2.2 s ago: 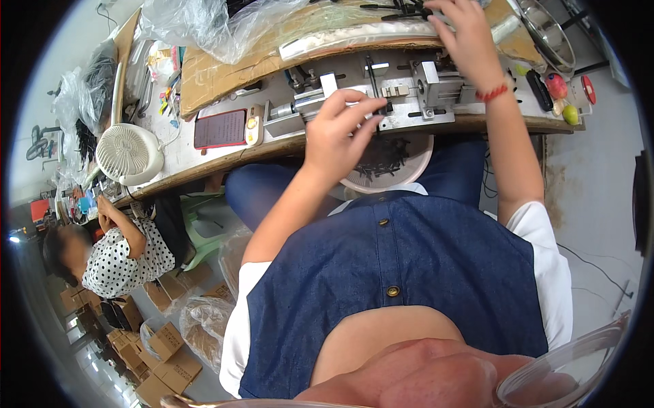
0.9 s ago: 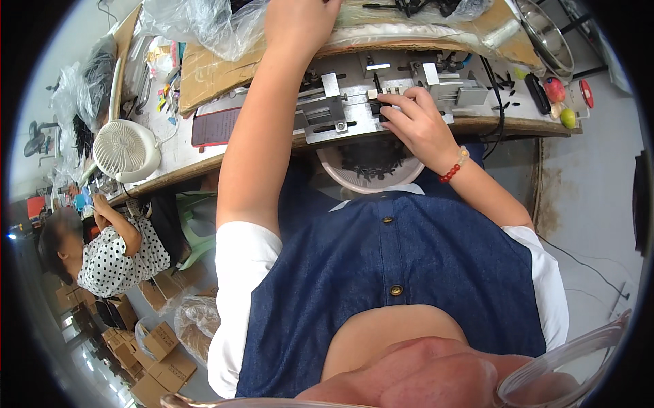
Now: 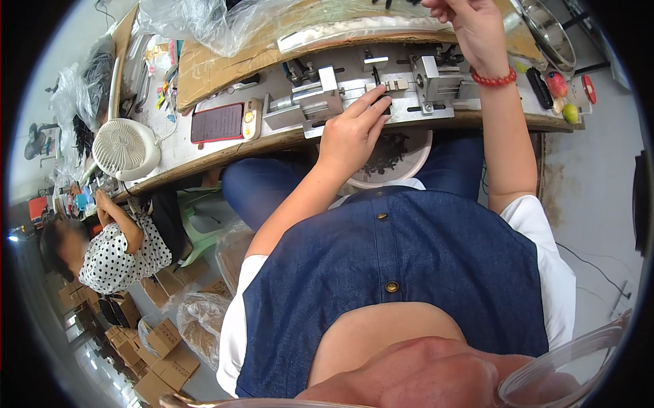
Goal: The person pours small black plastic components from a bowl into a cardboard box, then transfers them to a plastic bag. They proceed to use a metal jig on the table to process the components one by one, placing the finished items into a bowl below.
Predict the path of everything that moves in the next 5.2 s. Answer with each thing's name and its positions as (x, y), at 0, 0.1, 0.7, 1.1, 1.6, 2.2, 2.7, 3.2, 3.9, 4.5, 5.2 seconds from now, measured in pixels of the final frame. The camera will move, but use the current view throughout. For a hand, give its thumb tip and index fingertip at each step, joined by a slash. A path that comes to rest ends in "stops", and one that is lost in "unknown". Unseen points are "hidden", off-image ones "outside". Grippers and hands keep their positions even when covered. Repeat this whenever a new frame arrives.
black plastic wand: hidden (436, 5) (377, 84) (384, 116) hidden hidden hidden hidden hidden hidden hidden
black plastic wand: hidden hidden hidden (364, 18) (381, 92) (379, 82) hidden hidden hidden hidden hidden
black plastic wand: hidden hidden hidden hidden hidden (405, 42) (383, 91) (401, 90) (379, 84) hidden hidden
left hand: (386, 117)/(390, 102) (386, 116)/(390, 99) outside (370, 53)/(373, 37) (385, 120)/(387, 108) (389, 115)/(391, 96) (366, 62)/(375, 64) outside outside (377, 122)/(385, 105) (388, 119)/(391, 98)
right hand: outside (444, 14)/(438, 11) (390, 117)/(386, 107) (418, 26)/(414, 12) outside (418, 67)/(407, 54) (395, 110)/(387, 104) (396, 118)/(388, 106) (394, 119)/(384, 105) outside (433, 74)/(425, 58)

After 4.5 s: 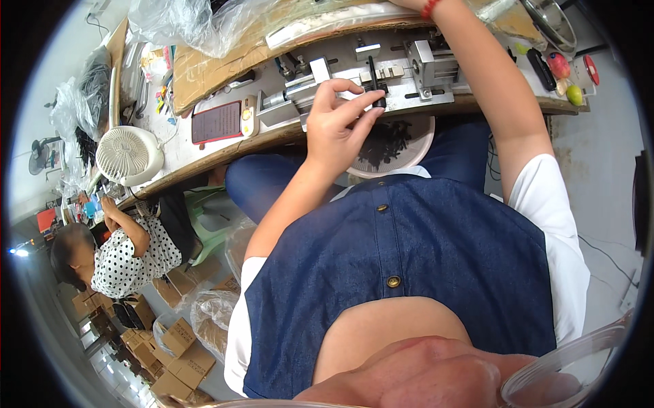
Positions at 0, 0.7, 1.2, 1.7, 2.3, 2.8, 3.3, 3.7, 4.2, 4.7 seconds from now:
black plastic wand: hidden (401, 32) (378, 77) (368, 68) hidden hidden hidden hidden hidden hidden
black plastic wand: hidden hidden hidden hidden hidden hidden (376, 68) (371, 71) (371, 89) hidden
black plastic wand: hidden hidden hidden hidden hidden hidden hidden (426, 0) (382, 72) (372, 72)
left hand: (373, 112)/(379, 94) (384, 108)/(386, 86) outside outside outside outside (383, 107)/(384, 82) (385, 106)/(383, 92) (343, 62)/(354, 44) outside
right hand: outside (424, 59)/(414, 43) (396, 108)/(386, 97) (384, 103)/(378, 88) outside outside outside (432, 12)/outside (395, 101)/(392, 84) (389, 106)/(381, 93)

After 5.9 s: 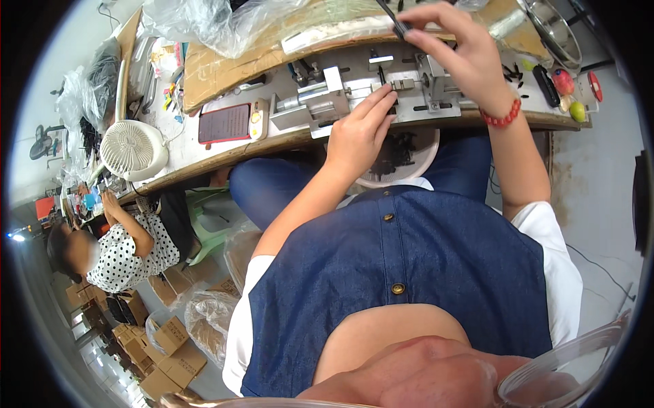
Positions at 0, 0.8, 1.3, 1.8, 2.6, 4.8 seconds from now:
black plastic wand: (391, 16) (383, 82) (388, 113) hidden hidden hidden
black plastic wand: hidden hidden hidden (385, 95) (380, 81) hidden
left hand: (391, 117)/(393, 98) outside outside (388, 123)/(389, 109) (390, 115)/(393, 94) (360, 68)/(376, 53)
right hand: (410, 39)/(402, 25) (398, 119)/(391, 107) outside outside outside (414, 101)/(411, 84)

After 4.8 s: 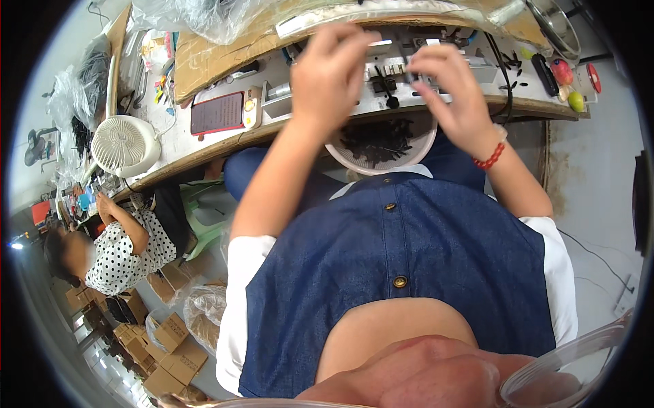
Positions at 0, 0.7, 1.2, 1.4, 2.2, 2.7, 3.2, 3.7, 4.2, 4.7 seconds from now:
black plastic wand: (407, 64) (386, 67) hidden hidden hidden hidden hidden hidden hidden hidden
black plastic wand: hidden hidden outside (377, 69) (387, 95) hidden hidden hidden hidden hidden
black plastic wand: hidden hidden hidden hidden (417, 33) (382, 67) (384, 82) hidden hidden hidden
black plastic wand: hidden hidden hidden hidden hidden hidden outside (381, 67) (385, 100) hidden
black plastic wand: hidden hidden hidden hidden hidden hidden hidden hidden (412, 47) (380, 67)
left hand: (359, 52)/(376, 37) outside (290, 2)/outside (374, 88)/(377, 72) (378, 82)/(390, 62) outside (348, 18)/(351, 6) (392, 102)/(391, 87) (377, 19)/(374, 12) outside
right hand: (417, 86)/(413, 69) (397, 104)/(394, 89) outside outside (430, 63)/(424, 44) (401, 103)/(391, 92) (401, 73)/(393, 54) outside (416, 79)/(412, 59) (398, 103)/(389, 91)

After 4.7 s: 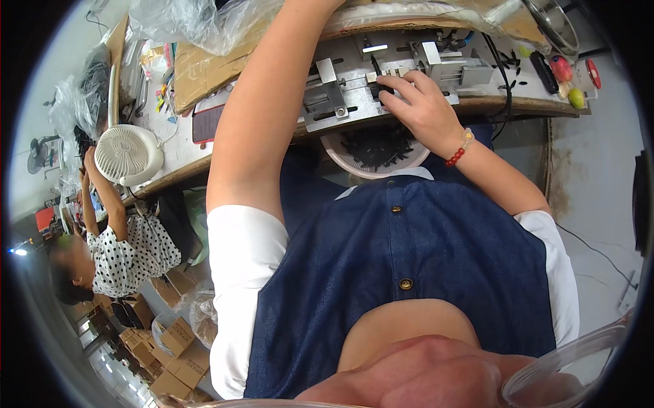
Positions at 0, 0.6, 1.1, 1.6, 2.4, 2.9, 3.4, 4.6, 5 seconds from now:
black plastic wand: hidden (344, 12) (379, 73) (386, 97) hidden hidden hidden hidden hidden
black plastic wand: hidden hidden hidden (403, 60) (380, 101) hidden hidden hidden hidden
black plastic wand: hidden hidden hidden hidden (327, 14) (378, 72) (387, 105) hidden hidden
black plastic wand: hidden hidden hidden hidden hidden hidden hidden (380, 70) (382, 141)
left hand: outside (356, 41)/(351, 20) (391, 106)/(392, 93) (384, 86)/(383, 65) (343, 40)/(337, 19) (390, 106)/(391, 93) outside (387, 107)/(392, 89) outside
right hand: (397, 106)/(387, 95) outside outside (415, 87)/(411, 69) (380, 23)/(379, 8) outside (408, 107)/(404, 92) outside (408, 100)/(401, 82)

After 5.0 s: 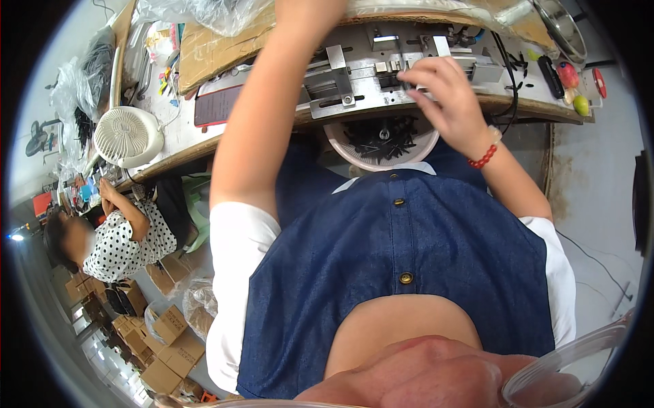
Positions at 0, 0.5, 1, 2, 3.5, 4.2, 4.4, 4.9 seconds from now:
black plastic wand: (404, 67) (381, 63) hidden hidden hidden hidden hidden hidden
black plastic wand: hidden hidden hidden hidden (369, 55) (380, 61) (382, 61) hidden
black plastic wand: hidden hidden hidden hidden hidden hidden (426, 30) (382, 62)
left hand: outside outside (385, 102)/(392, 87) outside (377, 83)/(377, 65) (391, 98)/(394, 79) (391, 92)/(395, 71) outside
right hand: (411, 91)/(404, 74) (396, 99)/(387, 84) outside (399, 101)/(394, 91) outside outside (426, 63)/(424, 46) (392, 98)/(390, 87)

